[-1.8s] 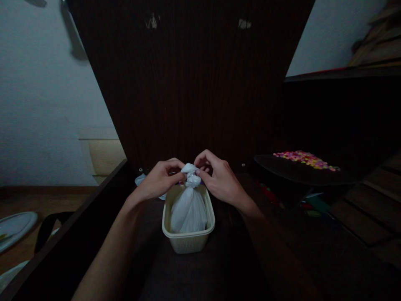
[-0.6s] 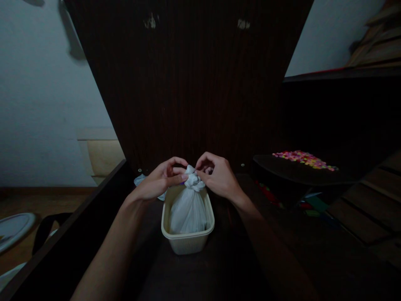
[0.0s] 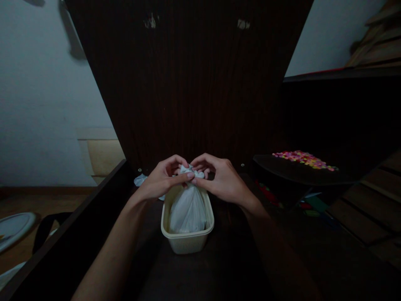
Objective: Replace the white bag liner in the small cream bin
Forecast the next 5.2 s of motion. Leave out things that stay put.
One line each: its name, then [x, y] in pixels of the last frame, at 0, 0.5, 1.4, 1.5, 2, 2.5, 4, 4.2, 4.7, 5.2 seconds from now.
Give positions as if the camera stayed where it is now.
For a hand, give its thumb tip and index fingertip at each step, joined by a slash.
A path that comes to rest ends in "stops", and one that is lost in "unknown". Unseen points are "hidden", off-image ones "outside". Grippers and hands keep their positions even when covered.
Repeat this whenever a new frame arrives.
left hand: [196, 178]/[188, 170] [186, 177]/[183, 187] [202, 178]/[195, 179] [201, 179]/[197, 178] [192, 183]/[193, 193] [201, 186]/[198, 184] [202, 180]/[196, 190] [201, 180]/[195, 190] [202, 187]/[199, 202] [197, 197]/[199, 188]
right hand: [193, 180]/[190, 170] [201, 170]/[190, 164] [197, 176]/[196, 175] [196, 174]/[195, 172] [199, 165]/[203, 164] [196, 179]/[198, 170] [204, 189]/[196, 156] [197, 175]/[195, 165] [204, 163]/[204, 166] [211, 163]/[206, 151]

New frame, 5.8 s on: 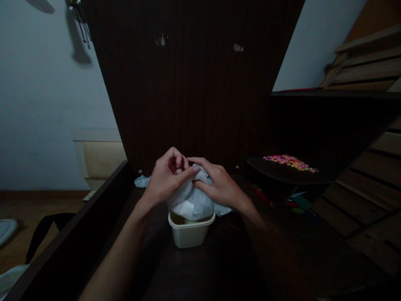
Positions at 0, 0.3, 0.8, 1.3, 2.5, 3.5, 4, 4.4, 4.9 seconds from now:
knotted white bag liner: [193, 198] [201, 165] [218, 169] [214, 178] [217, 179] [221, 180] stops
small cream bin: [191, 224] [191, 224] [191, 224] [191, 224] [177, 208] [143, 192] [151, 192] [159, 192] [185, 202]
purple cleaning cloth: [198, 179] [198, 179] [198, 179] [198, 179] [198, 179] [188, 178] [185, 178] [197, 193] hidden
left hand: [200, 169]/[180, 166] [186, 158]/[176, 160] [176, 174]/[172, 174] [164, 204]/[171, 183] [179, 231]/[177, 198] [147, 218]/[136, 200] unknown
right hand: [193, 182]/[184, 163] [210, 151]/[203, 145] [223, 161]/[214, 155] [206, 181]/[208, 171] [208, 182]/[212, 172] [175, 189]/[183, 184] [181, 178]/[184, 178] unknown

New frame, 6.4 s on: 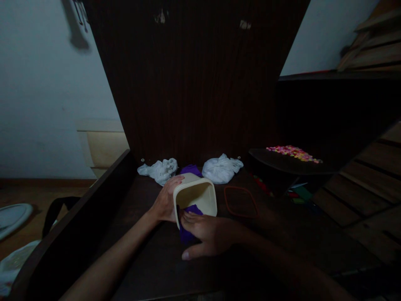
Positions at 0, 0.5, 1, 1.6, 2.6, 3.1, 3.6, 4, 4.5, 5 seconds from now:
small cream bin: [194, 198] [195, 198] [196, 201] [196, 201] [197, 204] [201, 203] [199, 206] [198, 205] stops
purple cleaning cloth: [190, 222] hidden hidden [199, 211] [193, 211] [208, 208] [204, 208] [201, 208] [204, 214] [193, 202]
left hand: [189, 221]/[182, 184] [191, 217]/[182, 184] [192, 214]/[184, 188] [192, 217]/[183, 185] [190, 220]/[187, 190] [195, 220]/[190, 187] [194, 224]/[191, 193] [191, 221]/[188, 189] stops

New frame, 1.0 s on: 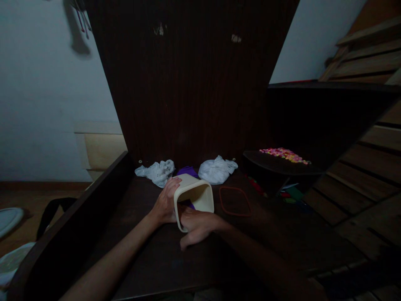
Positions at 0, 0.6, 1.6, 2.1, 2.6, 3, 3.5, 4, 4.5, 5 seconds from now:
purple cleaning cloth: hidden [195, 209] [189, 210] [204, 207] [200, 207] [197, 207] [200, 212] [189, 201] [191, 220] [185, 200]
left hand: [188, 213]/[180, 187] [188, 216]/[180, 184] [187, 218]/[183, 189] [191, 219]/[186, 186] [190, 222]/[187, 191] [187, 219]/[184, 187] [190, 218]/[185, 183] [190, 218]/[184, 185] [188, 222]/[180, 182] [189, 220]/[180, 182]

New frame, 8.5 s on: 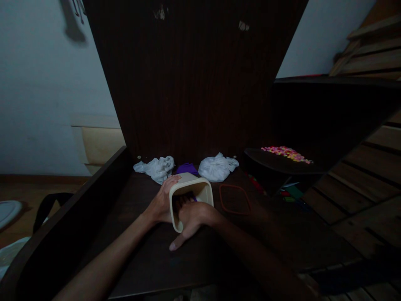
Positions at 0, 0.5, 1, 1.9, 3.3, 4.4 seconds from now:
small cream bin: [190, 200] [184, 191] [183, 182] [189, 196] [190, 199] [191, 198]
purple cleaning cloth: [188, 200] [179, 209] [187, 195] [200, 201] [184, 201] [184, 197]
left hand: [187, 217]/[179, 184] [181, 203]/[171, 178] [179, 196]/[166, 177] [185, 205]/[176, 176] [185, 211]/[180, 186] [185, 207]/[180, 184]
right hand: [172, 255]/[177, 215] [172, 222]/[171, 206] [180, 208]/[177, 198] [196, 211]/[194, 206] [173, 250]/[179, 205] [167, 245]/[173, 213]

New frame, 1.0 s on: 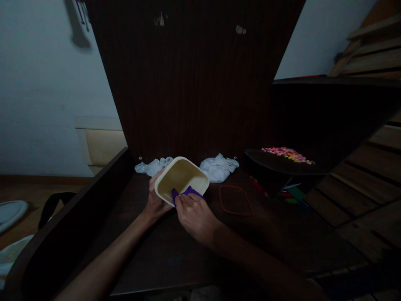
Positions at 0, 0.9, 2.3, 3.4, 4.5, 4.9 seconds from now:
small cream bin: [182, 182] [188, 195] [189, 199] [190, 198] stops
purple cleaning cloth: [186, 195] [199, 201] [183, 201] [183, 197] [182, 205] [181, 208]
left hand: [178, 196]/[165, 177] [184, 205]/[175, 176] [184, 211]/[178, 186] [184, 206]/[179, 184] [181, 205]/[177, 184] [181, 203]/[175, 182]
right hand: [179, 208]/[176, 198] [195, 211]/[194, 206] [171, 249]/[178, 206] [166, 244]/[173, 213] unknown

